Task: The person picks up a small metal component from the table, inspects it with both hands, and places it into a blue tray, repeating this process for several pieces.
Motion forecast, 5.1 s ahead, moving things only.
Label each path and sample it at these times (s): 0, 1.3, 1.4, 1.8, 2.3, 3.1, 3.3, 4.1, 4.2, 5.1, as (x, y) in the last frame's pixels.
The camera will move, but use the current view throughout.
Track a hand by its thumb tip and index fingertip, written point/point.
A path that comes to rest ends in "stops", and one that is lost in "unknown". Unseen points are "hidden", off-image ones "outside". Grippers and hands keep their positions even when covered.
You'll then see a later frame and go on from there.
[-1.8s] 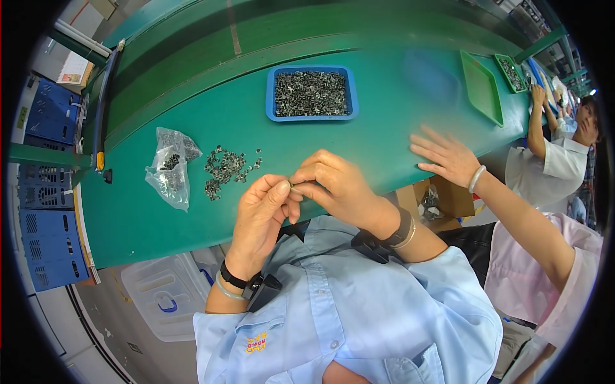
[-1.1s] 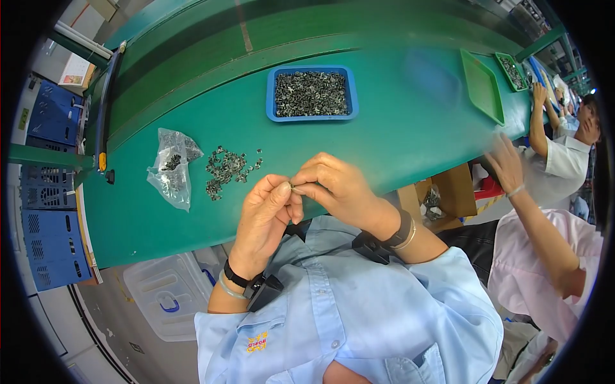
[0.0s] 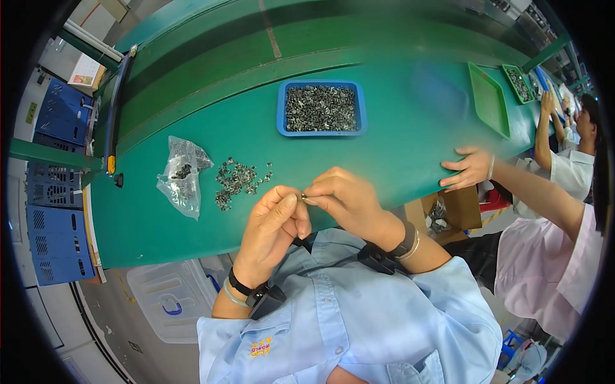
small metal component: (304, 196) (314, 190) (315, 190) (306, 193) (300, 196) (327, 141) hidden hidden hidden hidden
small metal component: hidden hidden hidden hidden hidden hidden hidden (281, 182) (286, 188) (303, 195)
left hand: (289, 194)/(298, 199) (310, 193)/(316, 208) (313, 194)/(317, 210) (303, 195)/(310, 207) (297, 195)/(301, 205) (266, 212)/(273, 210) (241, 218)/(242, 214) (268, 199)/(275, 192) (276, 193)/(287, 191) (293, 191)/(304, 196)
right hand: (310, 202)/(309, 195) (316, 195)/(318, 192) (317, 195)/(319, 193) (311, 198)/(313, 194) (305, 201)/(308, 197) (333, 146)/(334, 142) (322, 126)/(320, 121) (289, 187)/(283, 177) (295, 192)/(288, 183) (311, 198)/(307, 190)

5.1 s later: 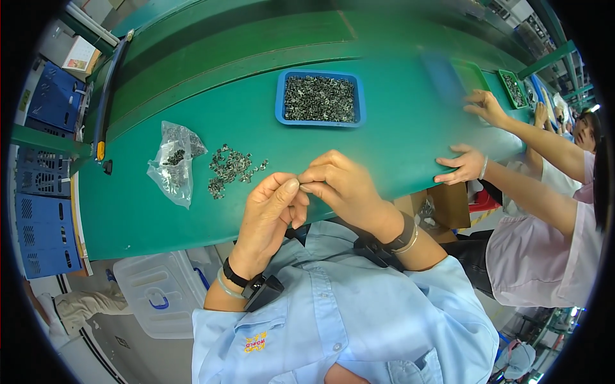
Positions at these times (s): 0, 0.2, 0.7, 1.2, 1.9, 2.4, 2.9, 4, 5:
left hand: (290, 179)/(300, 184) (288, 180)/(297, 186) (291, 179)/(298, 186) (294, 180)/(302, 187) (293, 179)/(301, 186) (293, 180)/(299, 185) (297, 179)/(303, 186) (225, 182)/(233, 174) (287, 166)/(296, 176)
right hand: (307, 187)/(304, 178) (305, 188)/(302, 181) (309, 188)/(308, 179) (311, 190)/(312, 182) (312, 188)/(313, 181) (309, 191)/(311, 185) (315, 190)/(317, 183) (314, 122)/(311, 110) (300, 181)/(300, 173)

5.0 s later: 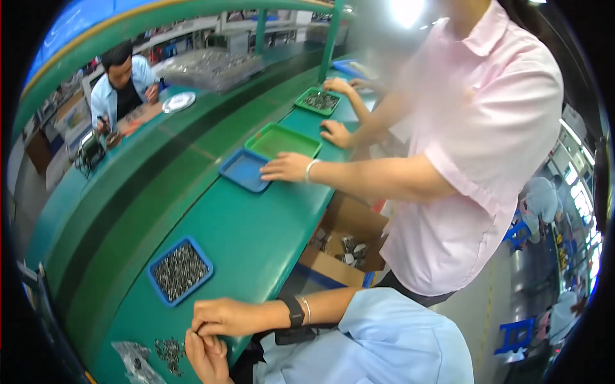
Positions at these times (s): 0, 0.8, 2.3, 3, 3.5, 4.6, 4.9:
small metal component: (194, 331) (214, 326) (214, 338) (212, 336) (207, 335) (209, 330) (213, 332)
left hand: (191, 333)/(201, 335) (204, 327)/(216, 326) (203, 340)/(210, 339) (206, 340)/(211, 335) (205, 338)/(213, 338) (199, 334)/(209, 331) (204, 334)/(211, 333)
right hand: (205, 336)/(203, 331) (221, 326)/(213, 320) (219, 336)/(215, 334) (219, 336)/(214, 332) (217, 339)/(216, 335) (216, 329)/(211, 326) (218, 331)/(213, 327)

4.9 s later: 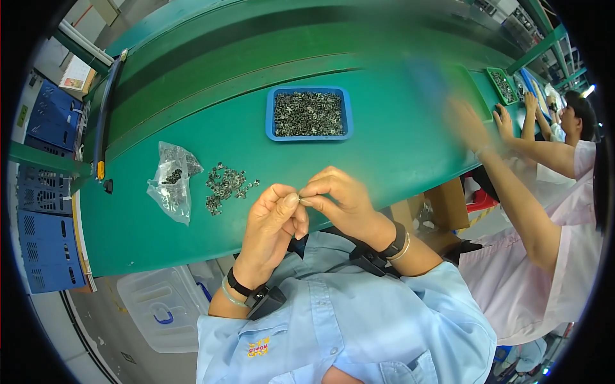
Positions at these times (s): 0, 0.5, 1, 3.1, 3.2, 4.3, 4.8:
small metal component: hidden hidden hidden (279, 188) (279, 190) (282, 203) (288, 197)
left hand: (289, 194)/(296, 197) (292, 197)/(296, 200) (248, 202)/(257, 197) (264, 190)/(271, 189) (268, 191)/(276, 191) (272, 200)/(279, 202) (273, 194)/(281, 198)
right hand: (304, 200)/(305, 193) (305, 205)/(306, 198) (304, 135)/(301, 127) (284, 192)/(283, 183) (286, 193)/(284, 183) (288, 207)/(287, 199) (293, 201)/(293, 195)

